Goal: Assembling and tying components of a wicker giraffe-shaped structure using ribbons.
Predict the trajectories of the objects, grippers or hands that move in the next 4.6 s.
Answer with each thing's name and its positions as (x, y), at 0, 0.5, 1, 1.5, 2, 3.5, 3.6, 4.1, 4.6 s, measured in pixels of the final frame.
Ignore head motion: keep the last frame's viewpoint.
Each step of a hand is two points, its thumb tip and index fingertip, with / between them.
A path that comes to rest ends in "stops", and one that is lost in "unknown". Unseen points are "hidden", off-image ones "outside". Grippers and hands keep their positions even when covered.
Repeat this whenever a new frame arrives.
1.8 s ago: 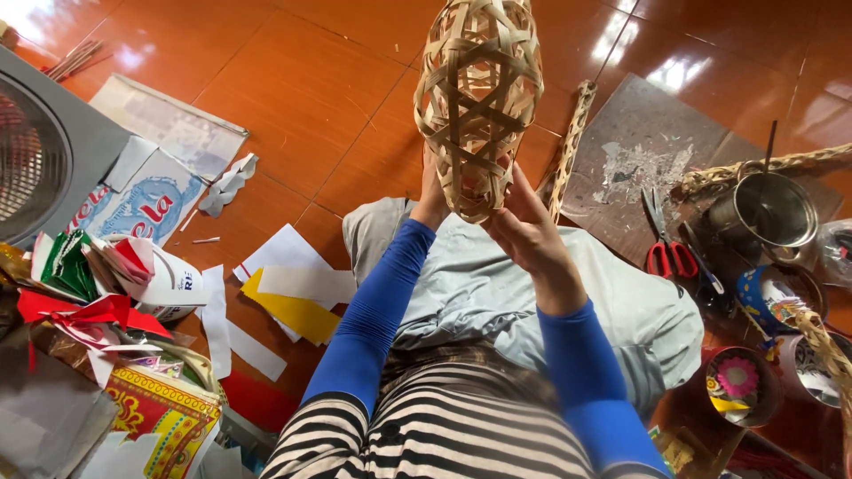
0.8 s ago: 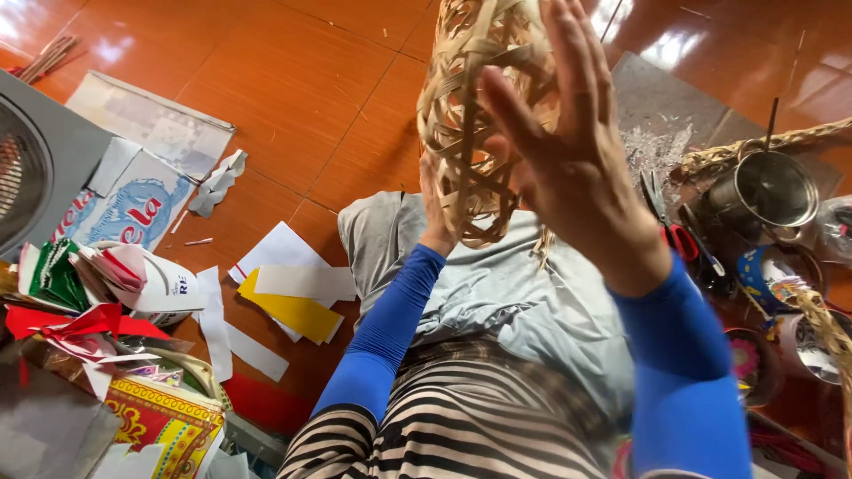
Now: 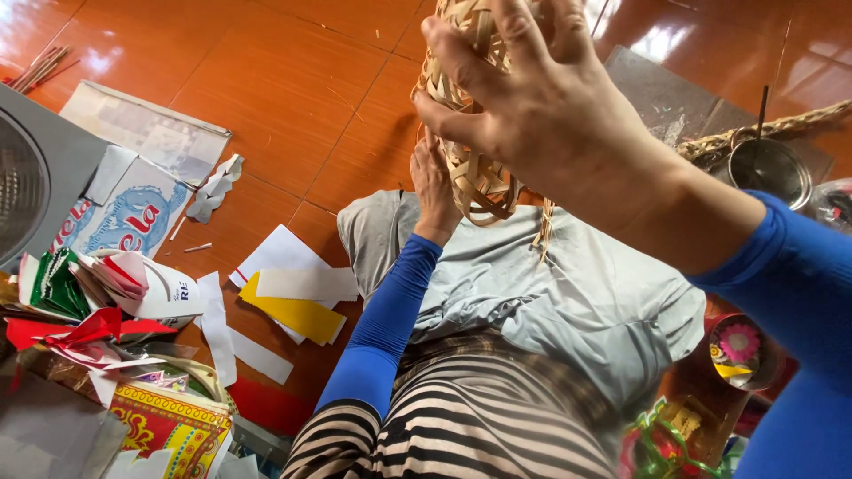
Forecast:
wicker giraffe body: (473, 106) (454, 111) (410, 114) (401, 130) (356, 117) (369, 150) (357, 145) (398, 129) (410, 92)
narrow wicker leg: (545, 226) (545, 226) (545, 226) (604, 117) (790, 75) (622, 225) (602, 220) (605, 203) (609, 119)
left hand: (475, 169)/(429, 122) (465, 172)/(417, 133) (429, 181)/(370, 150) (422, 185)/(372, 154) (374, 177)/(332, 157) (392, 228)/(379, 208) (395, 225)/(382, 204) (408, 200)/(408, 176) (423, 175)/(436, 151)
right hand: (482, 114)/(424, 97) (493, 149)/(404, 105) (575, 136)/(565, 138) (559, 201)/(557, 196) (642, 167)/(664, 151) (451, 193)/(457, 190) (453, 193)/(458, 190) (451, 200)/(449, 188) (478, 145)/(486, 125)

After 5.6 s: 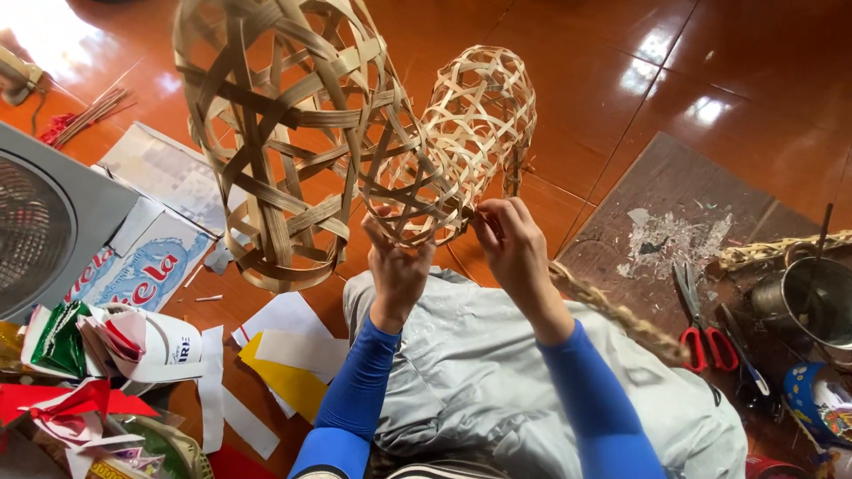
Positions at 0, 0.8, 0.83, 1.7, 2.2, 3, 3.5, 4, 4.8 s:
wicker giraffe body: (413, 160) (417, 161) (417, 161) (424, 161) (423, 162) (463, 168) (470, 119) (475, 125) (474, 168)
narrow wicker leg: (579, 289) (560, 292) (560, 292) (573, 305) (484, 215) (518, 242) (503, 177) (504, 179) (510, 242)
left hand: (429, 232)/(391, 213) (429, 233)/(392, 206) (429, 232)/(392, 206) (437, 235)/(428, 218) (427, 227)/(399, 206) (465, 179)/(424, 135) (452, 177)/(429, 137) (459, 189)/(432, 158) (480, 180)/(447, 143)
right hand: (472, 220)/(478, 207) (466, 223)/(465, 214) (467, 221)/(469, 211) (478, 212)/(486, 229) (475, 217)/(489, 225) (521, 181)/(506, 177) (494, 181)/(490, 182) (502, 181)/(493, 193) (518, 207)/(508, 188)

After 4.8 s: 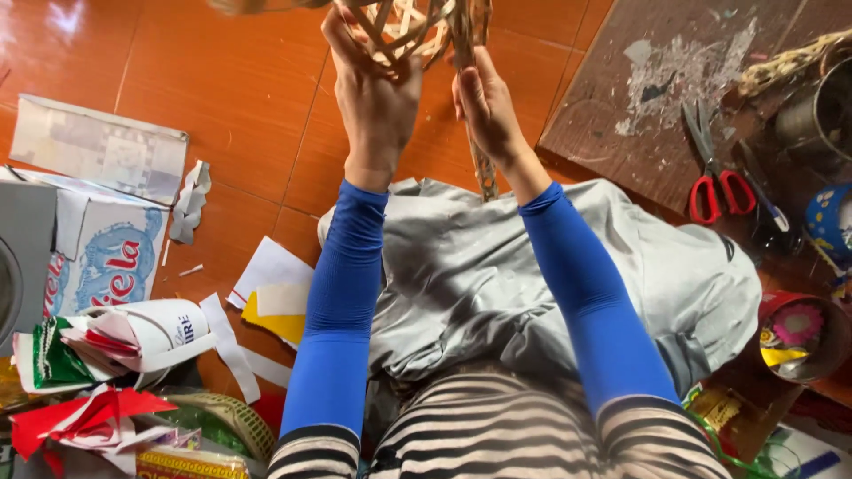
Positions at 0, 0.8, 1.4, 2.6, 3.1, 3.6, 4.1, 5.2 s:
wicker giraffe body: (397, 29) (394, 51) (501, 68) (455, 73) (451, 83) (466, 77) (480, 91) (500, 113)
narrow wicker leg: (474, 120) (484, 133) (496, 238) (461, 201) (457, 235) (455, 237) (449, 248) (491, 285)
left hand: (411, 44)/(344, 1) (414, 59)/(353, 23) (406, 129)/(416, 121) (433, 127)/(421, 136) (405, 145)/(400, 157) (409, 147)/(396, 164) (419, 155)/(409, 169) (440, 170)/(424, 181)
right hand: (471, 70)/(455, 40) (474, 73)/(462, 53) (440, 179)/(444, 156) (467, 243)/(485, 185) (503, 304)/(504, 299) (508, 311)/(511, 308) (746, 325)/(779, 321) (623, 217)/(613, 206)

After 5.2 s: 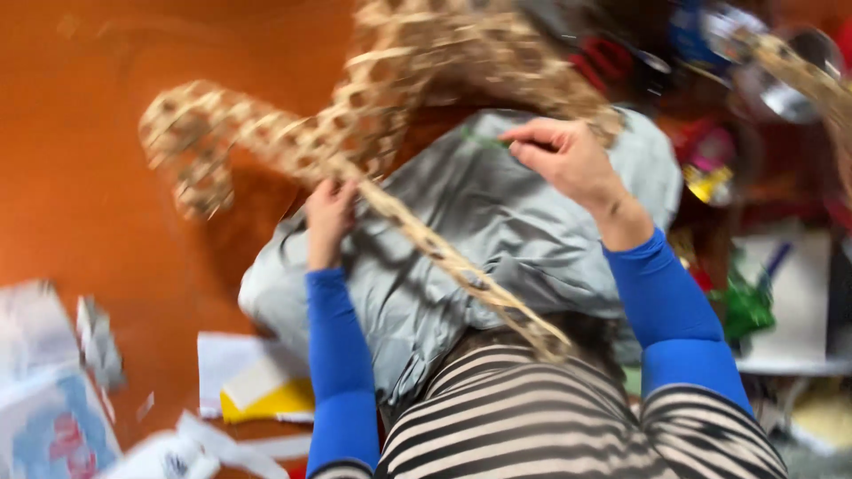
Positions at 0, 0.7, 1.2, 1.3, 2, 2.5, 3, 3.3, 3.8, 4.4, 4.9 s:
wicker giraffe body: (373, 100) (348, 88) (338, 101) (338, 100) (347, 100) (345, 104) (345, 102) (344, 106) (352, 98) (339, 123) (339, 123)
narrow wicker leg: (450, 259) (392, 255) (389, 254) (387, 253) (395, 250) (394, 255) (393, 255) (391, 260) (400, 252) (386, 282) (386, 282)
short green ribbon: (482, 138) hidden hidden hidden hidden hidden hidden hidden (331, 159) (340, 172) (350, 166)
left hand: (348, 180)/(338, 199) (346, 191)/(332, 172) (343, 178)/(334, 161) (341, 181)/(332, 163) (342, 183)/(342, 172) (341, 185)/(341, 176) (339, 181)/(336, 168) (332, 182)/(334, 173) (300, 176)/(310, 172) (342, 181)/(338, 167) (352, 172)/(343, 167)
right hand: (518, 146)/(505, 140) (354, 161)/(351, 153) (356, 161)/(353, 140) (359, 160)/(355, 139) (361, 144)/(358, 154) (359, 154)/(354, 155) (360, 159)/(352, 155) (361, 164)/(353, 156) (383, 145)/(371, 133) (344, 168)/(348, 162) (358, 159)/(344, 154)

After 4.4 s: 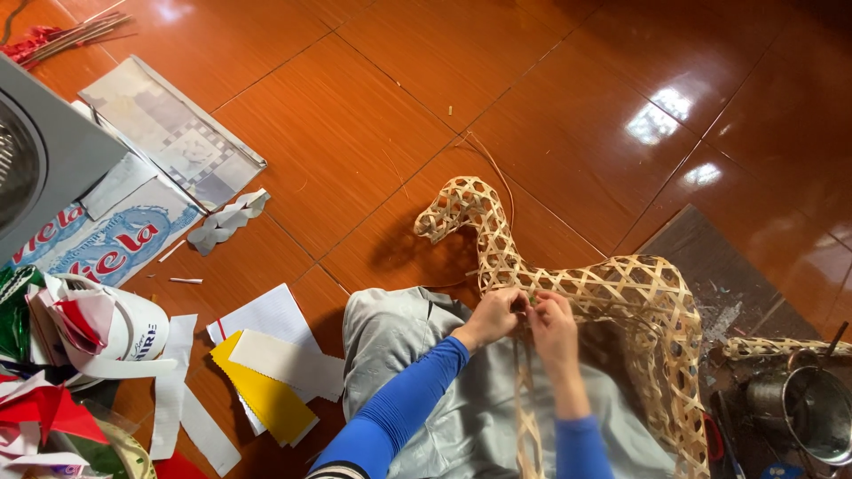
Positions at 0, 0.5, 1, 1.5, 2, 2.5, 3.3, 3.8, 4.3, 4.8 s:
short green ribbon: (523, 306) (527, 309) (526, 308) (528, 306) (535, 309) (538, 304) (530, 302) (533, 305) (531, 299) (538, 294)
left hand: (518, 311)/(527, 303) (530, 314)/(527, 306) (523, 314)/(524, 310) (524, 308)/(525, 305) (529, 307)/(529, 318) (536, 308)/(533, 317) (522, 314)/(530, 307) (528, 312)/(523, 309) stops
right hand: (529, 307)/(534, 307) (534, 312)/(530, 301) (520, 328)/(523, 318) (537, 313)/(529, 305) (542, 319)/(541, 314) (539, 307)/(540, 317) (532, 311)/(527, 310) (535, 315)/(532, 309) (528, 318)/(531, 301) (537, 311)/(533, 304)

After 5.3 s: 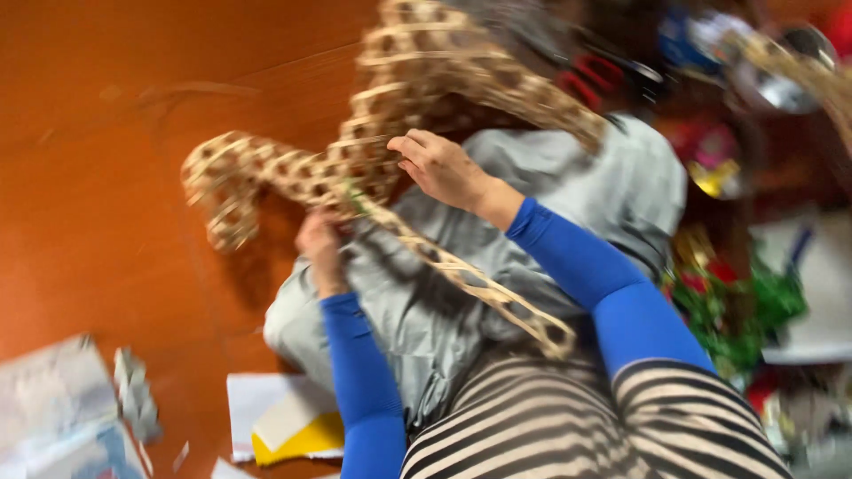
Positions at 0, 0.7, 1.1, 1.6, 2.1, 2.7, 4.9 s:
wicker giraffe body: (370, 133) (353, 134) (338, 130) stops
long green ribbon: (739, 306) (744, 292) (745, 227) (638, 231) (591, 166) (565, 202) (598, 269)
red-handled scissors: (586, 73) (586, 73) (586, 73) (586, 73) (586, 73) (586, 73) (578, 221)
left hand: (336, 211)/(349, 220) (313, 209)/(325, 221) (266, 206)/(284, 218) (489, 235)/(512, 196) (338, 138)/(343, 133) (490, 205)/(491, 184) (570, 161)/(573, 139)
right hand: (409, 160)/(397, 140) (674, 285)/(686, 282) (685, 211)/(698, 222) (478, 227)/(492, 221) (698, 204)/(700, 191) (579, 119)/(567, 119) (596, 243)/(552, 223)

